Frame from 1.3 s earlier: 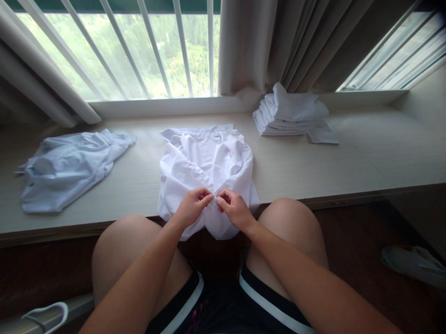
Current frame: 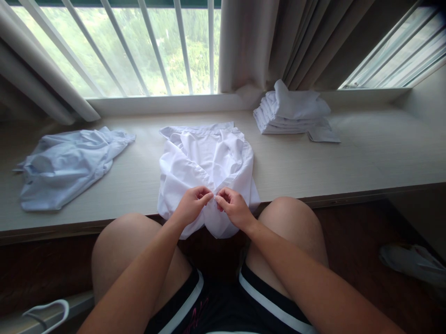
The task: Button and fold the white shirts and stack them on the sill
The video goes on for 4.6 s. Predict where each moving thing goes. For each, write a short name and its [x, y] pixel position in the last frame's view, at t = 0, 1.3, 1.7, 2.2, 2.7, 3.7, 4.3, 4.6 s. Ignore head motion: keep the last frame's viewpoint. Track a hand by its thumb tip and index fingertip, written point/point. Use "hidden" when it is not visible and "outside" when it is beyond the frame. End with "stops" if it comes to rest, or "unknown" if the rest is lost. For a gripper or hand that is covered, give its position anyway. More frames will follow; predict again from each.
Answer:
left hand: [214, 194]/[212, 200] [214, 194]/[212, 200] [215, 197]/[214, 200] [216, 198]/[217, 199] [219, 206]/[213, 208] [213, 200]/[204, 209] [200, 184]/[195, 192] [198, 176]/[193, 187]
right hand: [216, 197]/[218, 202] [216, 197]/[217, 201] [216, 196]/[218, 200] [216, 195]/[220, 199] [215, 202]/[219, 205] [228, 190]/[236, 191] [234, 191]/[234, 191] [235, 182]/[237, 183]

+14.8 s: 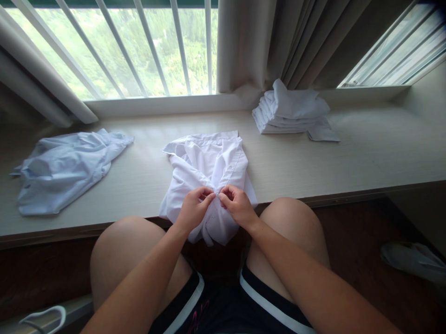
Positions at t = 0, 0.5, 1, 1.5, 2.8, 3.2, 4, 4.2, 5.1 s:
left hand: [215, 194]/[216, 197] [216, 194]/[215, 197] [215, 194]/[215, 198] [214, 194]/[214, 198] [216, 193]/[213, 197] [217, 193]/[214, 195] [218, 200]/[213, 207] [218, 206]/[219, 206] [218, 212]/[214, 215]

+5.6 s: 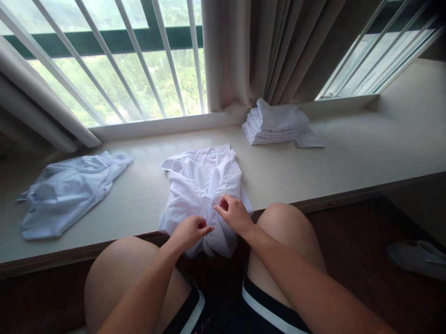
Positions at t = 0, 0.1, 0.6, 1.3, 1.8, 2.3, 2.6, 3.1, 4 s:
white button-up shirt: [206, 197] [205, 197] [203, 199] [200, 202] [198, 204] [199, 200] [200, 199] [200, 196] [201, 195]
left hand: [214, 226]/[203, 235] [210, 216]/[204, 224] [200, 200]/[200, 205] [190, 203]/[187, 206] [187, 204]/[183, 204] [189, 201]/[189, 201] [192, 193]/[190, 196] [202, 194]/[201, 195] [204, 197]/[204, 198]
right hand: [216, 207]/[221, 207] [221, 198]/[222, 196] [222, 200]/[221, 201] [219, 196]/[226, 199] [217, 196]/[225, 199] [221, 192]/[223, 196] [217, 189]/[219, 195] [207, 196]/[211, 202] [209, 199]/[210, 204]

